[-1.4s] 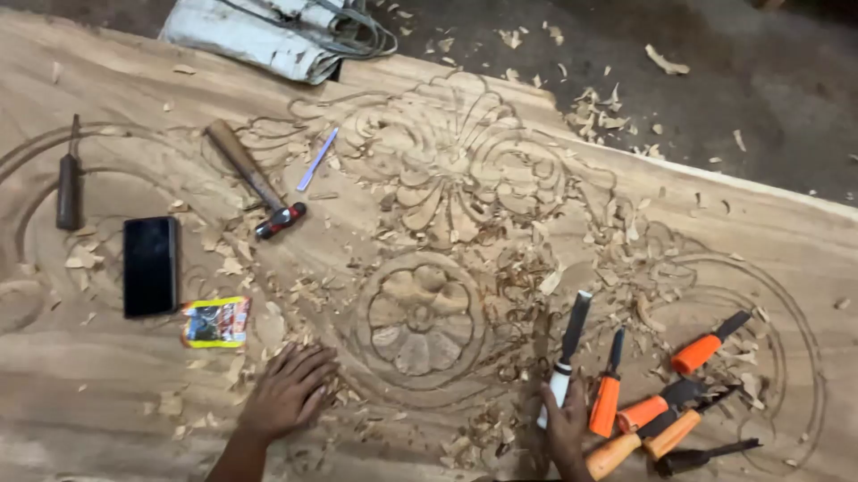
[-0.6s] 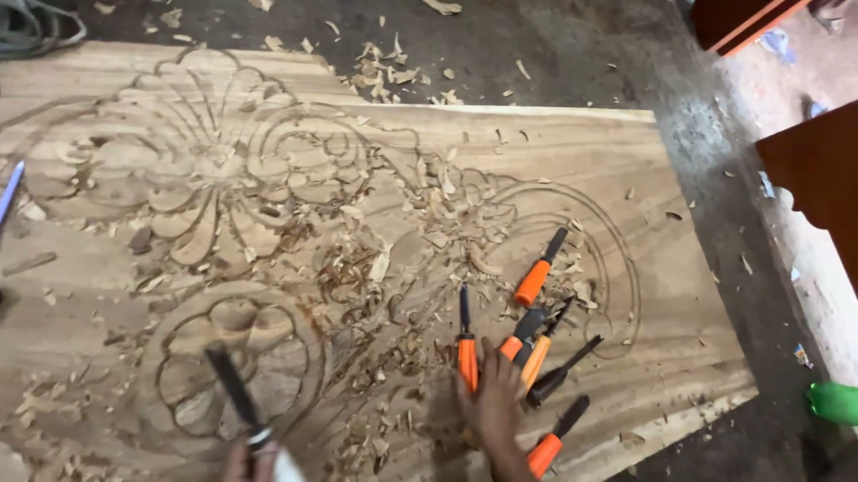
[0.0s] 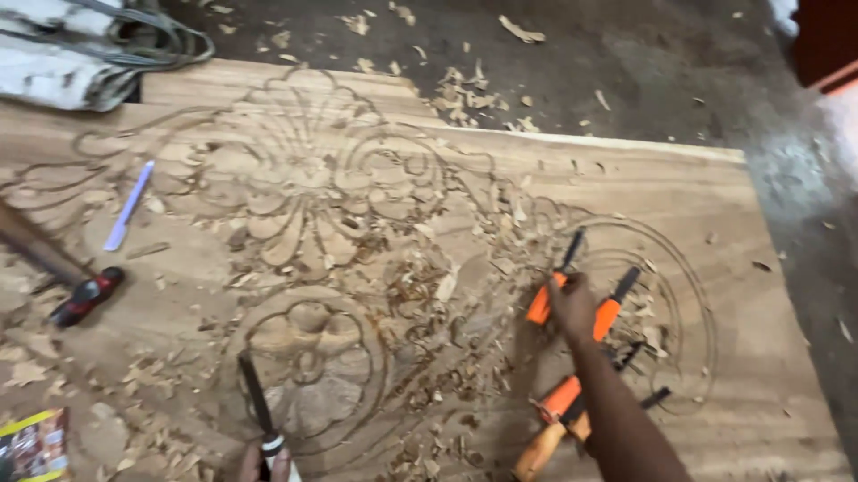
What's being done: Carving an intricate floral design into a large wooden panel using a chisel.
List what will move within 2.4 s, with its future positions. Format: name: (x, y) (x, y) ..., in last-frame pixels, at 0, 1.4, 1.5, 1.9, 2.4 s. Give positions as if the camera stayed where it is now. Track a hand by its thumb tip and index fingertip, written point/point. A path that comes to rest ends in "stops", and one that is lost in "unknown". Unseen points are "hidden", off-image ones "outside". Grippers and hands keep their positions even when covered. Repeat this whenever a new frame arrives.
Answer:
white-handled wide chisel: (268, 431) (356, 418) (390, 416) (481, 391) (433, 425)
left hand: (285, 450)/(276, 438) (375, 442)/(360, 419) (391, 434)/(381, 410) (354, 320)/(334, 282) (402, 396)/(406, 399)

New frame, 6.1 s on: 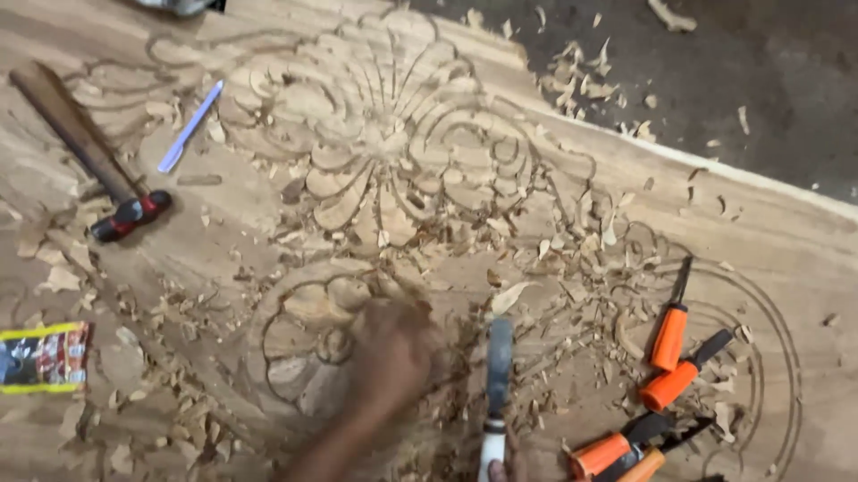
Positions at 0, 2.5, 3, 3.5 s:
white-handled wide chisel: hidden (456, 406) (457, 377) (483, 389)
left hand: (430, 332)/(434, 325) (439, 357)/(443, 358) (435, 340)/(439, 343) (429, 333)/(426, 313)

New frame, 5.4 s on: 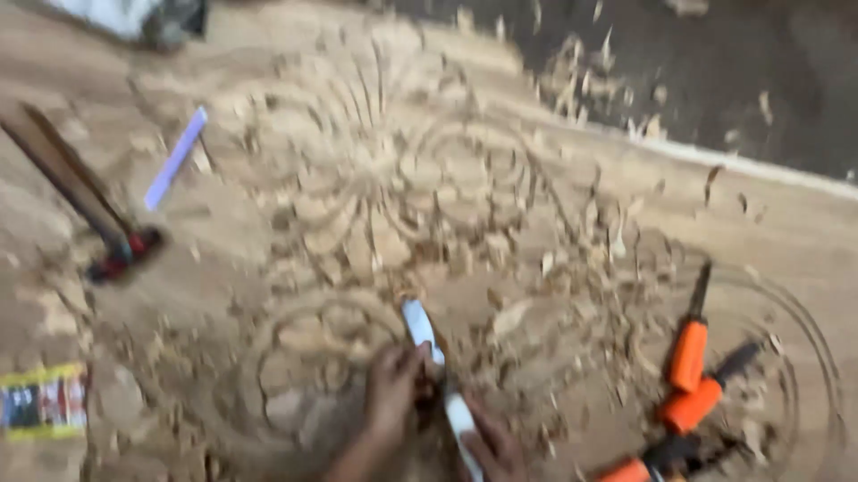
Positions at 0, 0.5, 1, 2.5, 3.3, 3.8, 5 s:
white-handled wide chisel: (446, 392) (464, 428) (466, 424) (452, 424) (465, 399) (461, 431) (439, 368)
left hand: (421, 358)/(424, 366) (450, 394)/(447, 403) (448, 383)/(449, 394) (440, 381)/(443, 392) (438, 361)/(442, 371) (443, 382)/(440, 391) (419, 346)/(428, 351)

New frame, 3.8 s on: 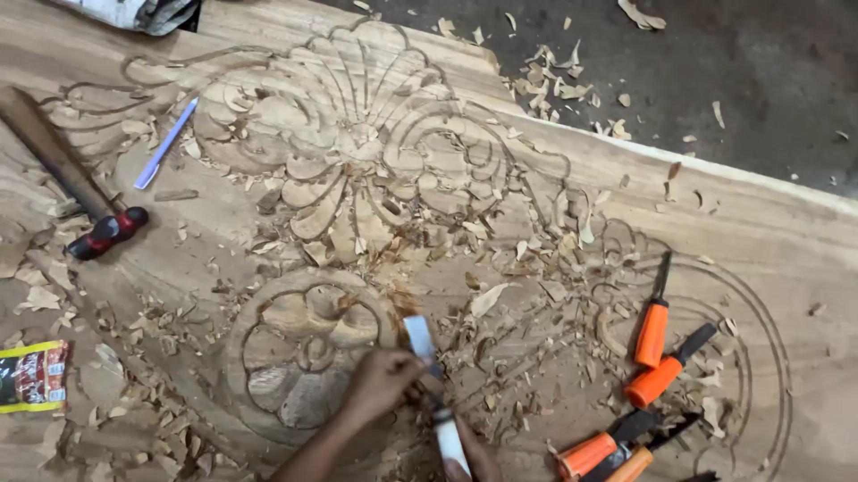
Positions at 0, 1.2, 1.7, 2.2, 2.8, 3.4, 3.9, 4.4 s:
white-handled wide chisel: (440, 407) (417, 346) (444, 394) (444, 404) (381, 335) (441, 407) (435, 394) (433, 389)
left hand: (420, 357)/(419, 367) (397, 323)/(406, 329) (430, 362)/(425, 371) (426, 351)/(425, 360) (350, 293)/(361, 292) (417, 368)/(422, 373) (414, 350)/(419, 360) (416, 348)/(420, 349)
right hand: (449, 455)/(455, 415) (436, 400)/(439, 373) unknown

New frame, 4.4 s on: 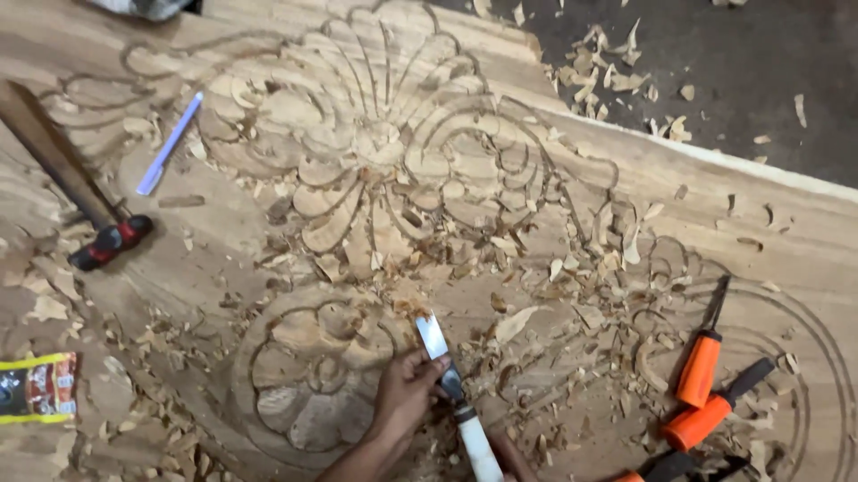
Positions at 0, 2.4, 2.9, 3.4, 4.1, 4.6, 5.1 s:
white-handled wide chisel: (460, 406) (457, 395) (463, 389) (444, 358) (494, 400) (451, 438) (451, 427)
left hand: (444, 362)/(448, 363) (430, 348)/(439, 354) (428, 340)/(437, 344) (413, 324)/(425, 328) (401, 304)/(385, 305) (436, 422)/(437, 426) (438, 399)/(446, 408)

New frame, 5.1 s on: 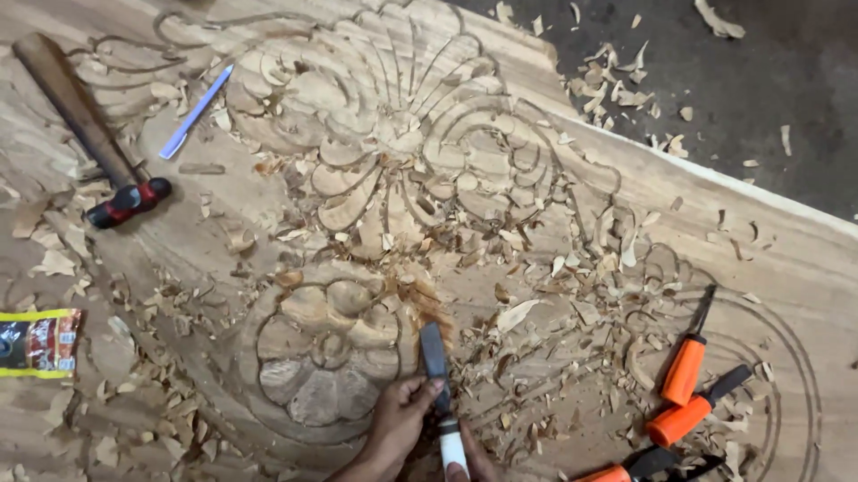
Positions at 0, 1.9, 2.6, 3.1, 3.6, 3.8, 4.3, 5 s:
white-handled wide chisel: (445, 415) (489, 392) (481, 400) (427, 411) (426, 415) (425, 409) (419, 400) (445, 410)
left hand: (437, 383)/(444, 392) (415, 322)/(403, 310) (403, 336)/(402, 299) (423, 384)/(411, 382) (421, 374)/(409, 383) (420, 372)/(407, 384) (405, 358)/(401, 367) (437, 385)/(440, 393)
right hand: (454, 464)/(463, 431) (480, 442)/(491, 405) (488, 455)/(486, 416) (438, 426)/(419, 419) (431, 462)/(442, 428) (431, 461)/(444, 424) (421, 448)/(433, 413) (475, 455)/(454, 420)

